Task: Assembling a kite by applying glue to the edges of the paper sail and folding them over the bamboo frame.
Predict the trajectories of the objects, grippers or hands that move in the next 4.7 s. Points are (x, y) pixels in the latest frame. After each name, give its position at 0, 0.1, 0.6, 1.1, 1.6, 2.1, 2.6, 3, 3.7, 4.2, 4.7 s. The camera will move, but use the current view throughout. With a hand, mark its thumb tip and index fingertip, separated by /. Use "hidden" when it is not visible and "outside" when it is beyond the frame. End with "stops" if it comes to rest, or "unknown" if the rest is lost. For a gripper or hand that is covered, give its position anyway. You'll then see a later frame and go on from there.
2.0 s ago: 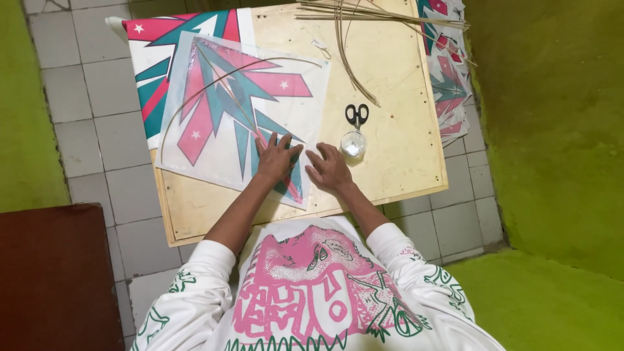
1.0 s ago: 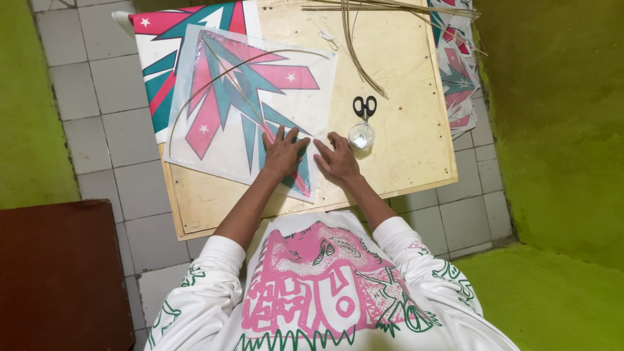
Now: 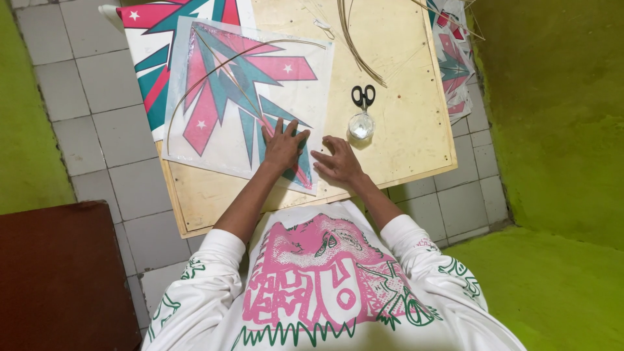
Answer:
left hand: (300, 151)/(308, 133) (299, 152)/(308, 133) (301, 144)/(305, 139) (301, 141)/(316, 132) (314, 168)/(318, 138) (322, 173)/(320, 143) (318, 174)/(320, 147) (317, 176)/(320, 150) (316, 175)/(321, 150) (316, 169)/(322, 141) (307, 151)/(318, 132)
right hand: (315, 165)/(311, 153) (315, 172)/(308, 161) (358, 137)/(363, 129) (360, 138)/(365, 133) (321, 145)/(313, 122) (321, 142)/(313, 133) (322, 144)/(313, 129) (320, 152)/(313, 143) (322, 147)/(313, 129) (354, 134)/(354, 113) (356, 138)/(362, 134)

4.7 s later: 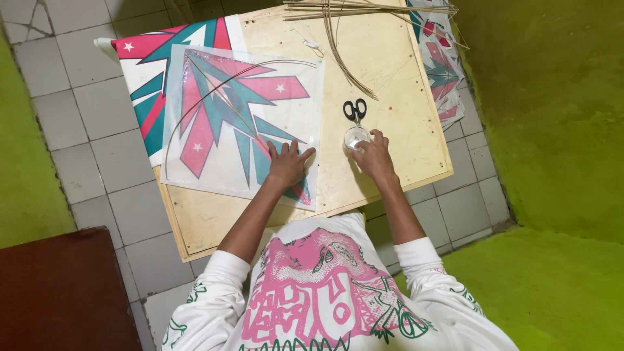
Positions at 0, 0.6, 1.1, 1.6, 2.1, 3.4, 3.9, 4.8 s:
left hand: (305, 168)/(314, 148) (308, 183)/(314, 163) (302, 166)/(298, 151) (293, 163)/(296, 144) (292, 161)/(297, 146) (292, 161)/(297, 145) stops
right hand: (352, 152)/(357, 148) (351, 145)/(357, 136) (316, 154)/(309, 140) (313, 154)/(309, 143) (313, 156)/(309, 148) (333, 157)/(338, 140) (352, 153)/(356, 150) (316, 156)/(310, 136)

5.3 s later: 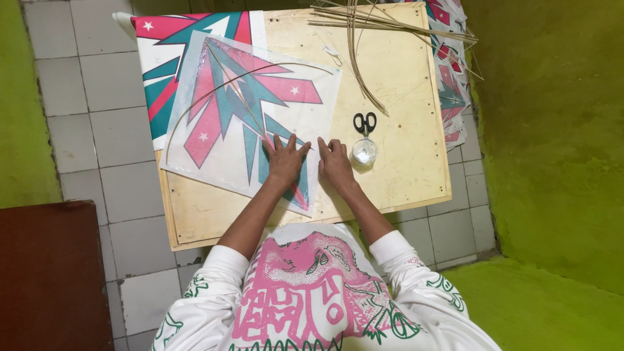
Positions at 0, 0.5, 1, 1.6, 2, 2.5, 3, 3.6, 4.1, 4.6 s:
small clear glue cup: (364, 152) (364, 152) (364, 152) (364, 152) (364, 152) (364, 152) (364, 152) (364, 152) (364, 151) (376, 146)
left hand: (298, 156)/(309, 146) (297, 158)/(309, 145) (296, 164)/(308, 146) (296, 162)/(308, 146) (297, 162)/(308, 145) (297, 164)/(308, 145) (297, 163)/(309, 145) (298, 164)/(308, 145) (300, 161)/(316, 141) (307, 160)/(321, 151)
right hand: (324, 161)/(320, 140) (327, 160)/(320, 138) (331, 163)/(322, 137) (329, 157)/(322, 130) (329, 171)/(319, 145) (330, 165)/(323, 137) (324, 180)/(314, 166) (338, 186)/(333, 173) (359, 166)/(363, 160) (349, 157)/(352, 144)

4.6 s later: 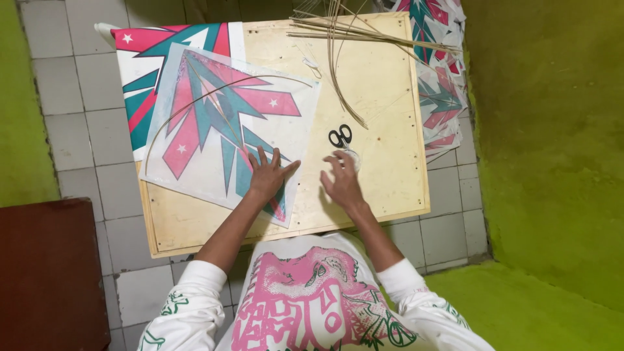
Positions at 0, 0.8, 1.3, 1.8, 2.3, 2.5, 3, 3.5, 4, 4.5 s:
right hand: (322, 172)/(324, 160) (308, 167)/(299, 147) (312, 164)/(300, 143) (311, 161)/(302, 135) (312, 163)/(301, 138) (313, 160)/(302, 136) (329, 169)/(322, 154) (346, 175)/(349, 170) stops

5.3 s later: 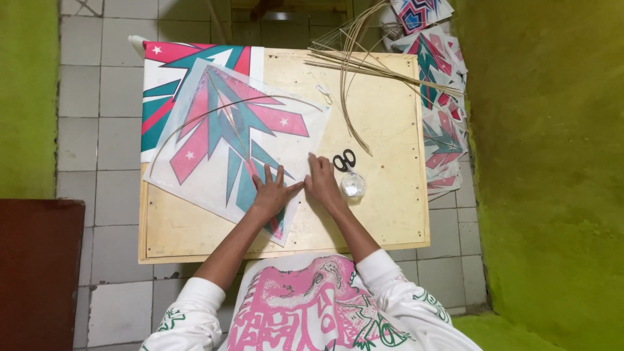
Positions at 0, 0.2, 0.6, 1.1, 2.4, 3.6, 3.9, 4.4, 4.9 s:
left hand: (289, 193)/(304, 184) (288, 192)/(303, 184) (288, 192)/(303, 184) (288, 192)/(303, 184) (288, 192)/(303, 184) (288, 190)/(304, 185) (291, 185)/(304, 184) (283, 174)/(293, 155) (280, 171)/(293, 146)
right hand: (308, 177)/(309, 154) (302, 170)/(309, 150) (302, 168)/(307, 154) (308, 167)/(308, 150) (314, 174)/(307, 151) (351, 196)/(360, 189) (340, 192)/(349, 192) (335, 182)/(344, 178) (317, 163)/(323, 145)

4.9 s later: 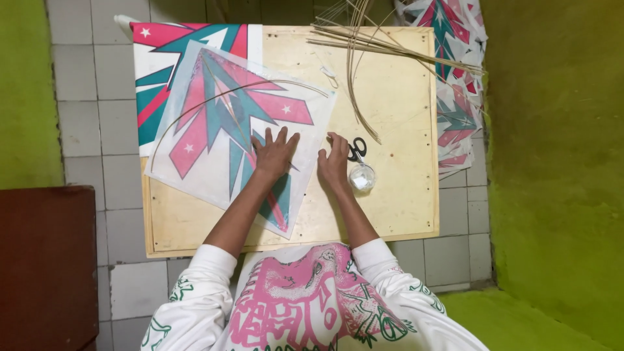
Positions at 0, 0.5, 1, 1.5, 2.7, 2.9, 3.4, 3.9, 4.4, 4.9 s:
pink and teal paper kite with bamboo frame: (241, 135) (241, 135) (234, 141) stops
left hand: (283, 162)/(297, 135) (255, 165)/(246, 158) (245, 175)/(237, 165) (283, 171)/(291, 159) (286, 172)/(296, 161) (286, 172)/(296, 161) (282, 166)/(296, 154) (282, 165)/(297, 149) (287, 166)/(304, 150) (286, 164)/(303, 150)
right hand: (322, 154)/(328, 134) (321, 154)/(327, 139) (322, 168)/(324, 150) (308, 179)/(307, 165) (310, 176)/(308, 161) (309, 181)/(303, 168) (361, 193)/(371, 174) (358, 189)/(362, 185) (315, 174)/(316, 158) (315, 176)/(309, 156)

